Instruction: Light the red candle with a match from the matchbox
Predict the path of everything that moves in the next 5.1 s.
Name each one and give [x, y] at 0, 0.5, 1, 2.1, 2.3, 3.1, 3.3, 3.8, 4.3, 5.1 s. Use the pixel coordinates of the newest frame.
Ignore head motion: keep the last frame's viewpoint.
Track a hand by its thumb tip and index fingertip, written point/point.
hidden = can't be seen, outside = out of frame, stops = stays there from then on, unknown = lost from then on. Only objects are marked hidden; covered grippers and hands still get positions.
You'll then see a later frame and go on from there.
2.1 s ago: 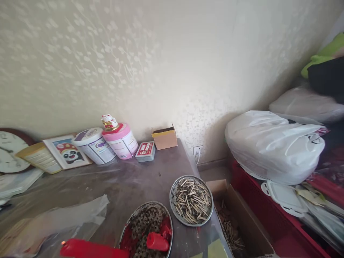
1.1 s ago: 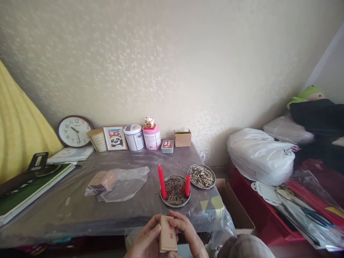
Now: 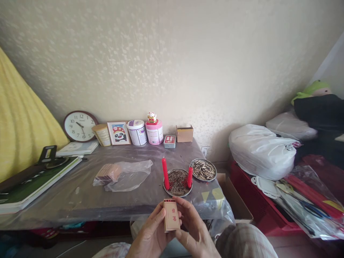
tan matchbox with red print: [171, 216] [175, 227] [175, 230] [174, 230] [173, 229] [173, 233] [172, 233] [171, 235] [173, 231] [184, 231]
wooden matchstick: hidden hidden hidden hidden hidden hidden hidden [184, 227] [184, 224] [184, 202]
left hand: [166, 208]/[173, 204] [171, 212]/[180, 212] [171, 213]/[182, 216] [170, 213]/[181, 214] [169, 212]/[181, 213] [170, 215]/[181, 215] [170, 214]/[181, 211] [170, 216]/[181, 213] [171, 221]/[181, 209] [187, 221]/[189, 214]
right hand: [179, 231]/[175, 199] [186, 208]/[185, 211] [185, 210]/[186, 215] [185, 212]/[177, 211] [185, 211]/[177, 213] [184, 214]/[177, 217] [183, 216]/[179, 217] [183, 218]/[180, 222] [185, 217]/[183, 220] [194, 204]/[188, 200]

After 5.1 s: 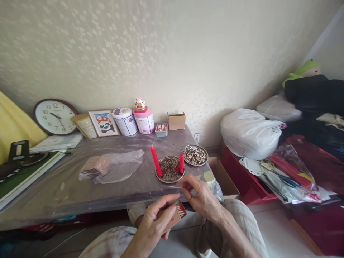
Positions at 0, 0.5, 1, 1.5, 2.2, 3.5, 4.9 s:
tan matchbox with red print: [176, 214] [183, 220] [183, 219] [178, 211] [167, 197] [160, 190] [158, 185]
wooden matchstick: [176, 187] [175, 193] [178, 189] [181, 184] [173, 213] [184, 177] [169, 183]
left hand: [178, 205]/[180, 198] [188, 208]/[190, 203] [190, 208]/[189, 206] [181, 200]/[183, 194] [170, 189]/[169, 185] [160, 192]/[164, 181] [153, 187]/[159, 182]
right hand: [186, 188]/[180, 185] [185, 195]/[177, 190] [182, 195]/[176, 189] [187, 186]/[180, 185] [177, 211]/[174, 214] [185, 180]/[185, 173] [178, 189]/[173, 186]

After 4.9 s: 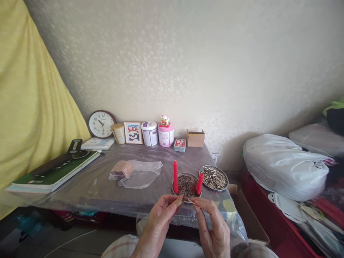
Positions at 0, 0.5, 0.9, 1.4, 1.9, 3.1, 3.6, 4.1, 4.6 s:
tan matchbox with red print: [178, 201] [178, 201] [179, 201] [177, 198] [165, 191] [156, 187] stops
wooden matchstick: [190, 202] [197, 194] [188, 201] [199, 191] [196, 192] [186, 172] [183, 164] stops
left hand: [174, 202]/[179, 199] [174, 202]/[178, 199] [175, 203]/[179, 200] [171, 201]/[176, 198] [160, 192]/[164, 191] [149, 189]/[154, 187] stops
right hand: [198, 211]/[194, 206] [202, 199]/[200, 196] [196, 211]/[191, 205] [203, 196]/[200, 192] [203, 196]/[200, 192] [192, 177]/[193, 177] [188, 167]/[188, 169] stops

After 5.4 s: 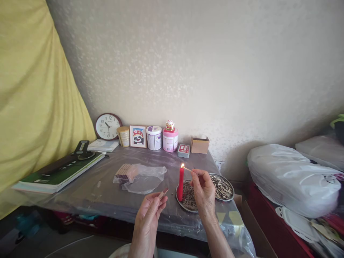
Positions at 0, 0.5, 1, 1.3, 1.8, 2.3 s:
wooden matchstick: [188, 169] [189, 170] [217, 165] [238, 175] [236, 184] [229, 186]
right hand: [193, 172]/[192, 173] [194, 173]/[193, 173] [225, 170]/[223, 174] [244, 177]/[247, 181] [242, 187]/[242, 188] [232, 188]/[231, 190]

